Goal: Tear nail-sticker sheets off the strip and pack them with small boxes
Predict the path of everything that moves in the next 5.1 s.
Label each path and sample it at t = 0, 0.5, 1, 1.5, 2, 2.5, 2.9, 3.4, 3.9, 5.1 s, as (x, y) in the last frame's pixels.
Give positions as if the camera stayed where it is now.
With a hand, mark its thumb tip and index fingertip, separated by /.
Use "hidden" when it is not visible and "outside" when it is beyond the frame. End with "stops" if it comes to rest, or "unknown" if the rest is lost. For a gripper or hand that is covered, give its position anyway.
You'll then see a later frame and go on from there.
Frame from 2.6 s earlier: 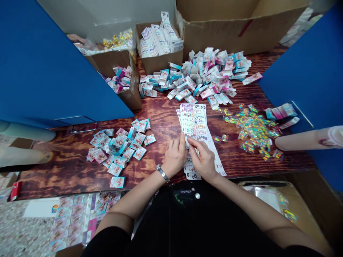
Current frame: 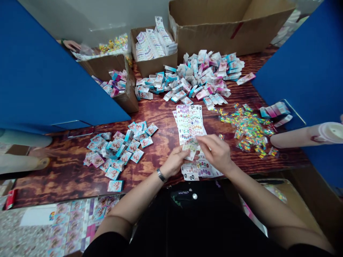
small blue printed box: hidden hidden hidden hidden hidden (176, 100) (174, 133) (178, 145) (180, 145) (186, 149)
nail-sticker sheet: (190, 148) (191, 148) (216, 141) (214, 139) (214, 137) (218, 135) (201, 139) (184, 147) hidden hidden
left hand: (193, 152)/(194, 150) (195, 153)/(198, 153) (197, 155)/(198, 151) (190, 137)/(193, 133) (183, 97)/(183, 94) (178, 106)/(177, 98) (180, 131)/(175, 130) (178, 139)/(177, 137) (184, 146)/(182, 141) (188, 155)/(190, 141)
right hand: (198, 145)/(192, 139) (195, 151)/(190, 145) (216, 140)/(214, 138) (215, 139)/(213, 139) (215, 140)/(214, 142) (217, 140)/(214, 136) (202, 143)/(198, 140) (194, 150)/(186, 148) (195, 150)/(188, 147) (195, 153)/(186, 150)

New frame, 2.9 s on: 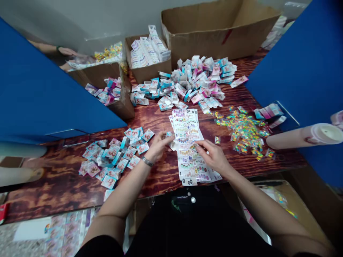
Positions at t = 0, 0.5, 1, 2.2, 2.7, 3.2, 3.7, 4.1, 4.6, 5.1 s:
small blue printed box: (170, 138) (174, 151) (177, 151) (182, 155) (185, 153) (183, 151) (182, 152) (138, 144) hidden hidden
nail-sticker sheet: (195, 147) (182, 151) hidden hidden hidden hidden hidden hidden hidden hidden
left hand: (176, 137)/(171, 135) (175, 144)/(174, 143) (180, 152)/(179, 146) (185, 161)/(186, 146) (184, 160)/(188, 151) (184, 157)/(183, 142) (182, 155)/(179, 138) (152, 151)/(147, 136) (189, 163)/(189, 153) (187, 147)/(190, 146)
right hand: (198, 148)/(194, 145) (191, 156)/(182, 154) (192, 156)/(184, 153) (191, 159)/(182, 156) (190, 153)/(189, 143) (186, 149)/(186, 147) (186, 158)/(181, 145) (190, 146)/(186, 133) (195, 144)/(191, 139) (199, 168)/(189, 165)

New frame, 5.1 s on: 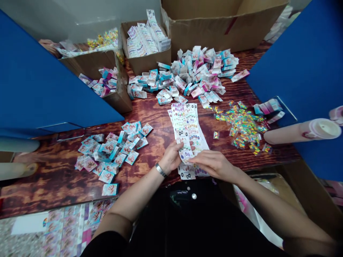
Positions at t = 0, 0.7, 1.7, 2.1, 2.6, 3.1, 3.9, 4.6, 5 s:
nail-sticker sheet: (185, 146) (184, 147) (216, 135) (210, 135) (210, 134) (212, 134) (209, 138) stops
bunch of closed printed boxes: (109, 151) (109, 151) (109, 151) (109, 151) (109, 151) (109, 151) (107, 148) (93, 155) (95, 149)
bunch of open printed boxes: (192, 79) (192, 79) (192, 79) (192, 79) (198, 76) (185, 77) stops
left hand: (187, 141)/(189, 140) (188, 147)/(188, 147) (189, 151)/(190, 149) (188, 122)/(190, 120) (216, 101)/(221, 100) (180, 96)/(188, 97) (152, 139)/(151, 127) (123, 128)/(124, 122) (161, 91)/(159, 81)
right hand: (198, 162)/(189, 159) (195, 149)/(187, 142) (217, 136)/(219, 134) (210, 136)/(210, 136) (209, 136)/(207, 136) (209, 136)/(207, 137) (208, 138)/(208, 136) stops

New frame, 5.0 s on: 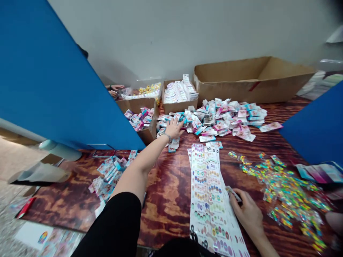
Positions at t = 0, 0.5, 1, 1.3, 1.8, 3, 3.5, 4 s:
small blue printed box: hidden hidden hidden hidden hidden (166, 170) (180, 185) (186, 194)
nail-sticker sheet: (233, 194) (232, 192) (231, 193) (232, 192) (233, 193) (237, 193) (209, 203) (196, 205)
bunch of open printed boxes: (209, 121) (206, 122) (207, 122) (215, 118) (194, 122) (171, 144) stops
left hand: (185, 131)/(185, 122) (200, 134)/(196, 130) (202, 136)/(201, 131) (254, 142)/(262, 135) (210, 132)/(215, 131) (171, 174)/(164, 167) (179, 182)/(179, 174) (188, 195)/(185, 184)
right hand: (232, 194)/(232, 191) (232, 194)/(231, 191) (231, 194)/(229, 191) (232, 194)/(230, 191) (234, 194)/(230, 192) (234, 194)/(236, 191) (212, 208)/(208, 202) (203, 210)/(195, 203)

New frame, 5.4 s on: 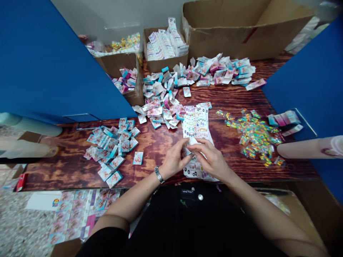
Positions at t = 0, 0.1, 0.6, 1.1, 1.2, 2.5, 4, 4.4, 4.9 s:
small blue printed box: (189, 147) (190, 148) (192, 150) (192, 149) (192, 150) (144, 148) (147, 149) stops
nail-sticker sheet: (189, 131) (189, 131) (189, 131) (189, 131) (189, 131) (189, 131) (199, 145) (192, 145) (200, 152)
left hand: (191, 155)/(190, 140) (191, 155)/(189, 141) (191, 157)/(192, 145) (191, 156)/(192, 141) (191, 156)/(192, 140) (168, 153)/(164, 140) (201, 152)/(202, 156) (199, 162)/(203, 149) (204, 155)/(206, 156)
right hand: (197, 153)/(190, 148) (197, 153)/(189, 149) (196, 151)/(195, 139) (196, 148)/(194, 145) (195, 148)/(193, 146) (203, 142)/(200, 134) (208, 143)/(205, 138) (198, 157)/(192, 151) (204, 151)/(200, 148)

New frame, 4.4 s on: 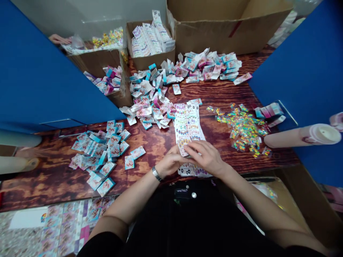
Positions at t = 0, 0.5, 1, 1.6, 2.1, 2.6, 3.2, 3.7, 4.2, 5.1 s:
small blue printed box: hidden hidden hidden (155, 109) (162, 140) (165, 148) (171, 150) (172, 149) (175, 150) (177, 148)
nail-sticker sheet: (183, 145) (192, 151) (210, 110) (205, 122) (206, 131) (193, 136) (177, 149) hidden hidden hidden
small clear packet of colorful pieces: (211, 109) (211, 109) (212, 109) hidden hidden hidden (174, 149) hidden hidden hidden
left hand: (191, 162)/(195, 148) (196, 154)/(198, 155) (193, 155)/(194, 150) (160, 118)/(166, 113) (163, 142)/(166, 136) (168, 154)/(163, 143) (174, 154)/(174, 142) (175, 152)/(175, 139) (178, 152)/(179, 143) (176, 150)/(175, 135)
right hand: (190, 157)/(184, 150) (196, 150)/(192, 147) (211, 109)/(210, 106) (205, 122)/(207, 122) (206, 131)/(208, 132) (195, 140)/(191, 138) (183, 151)/(180, 151) (181, 153)/(173, 150) (182, 149)/(177, 144) (180, 147)/(174, 142)

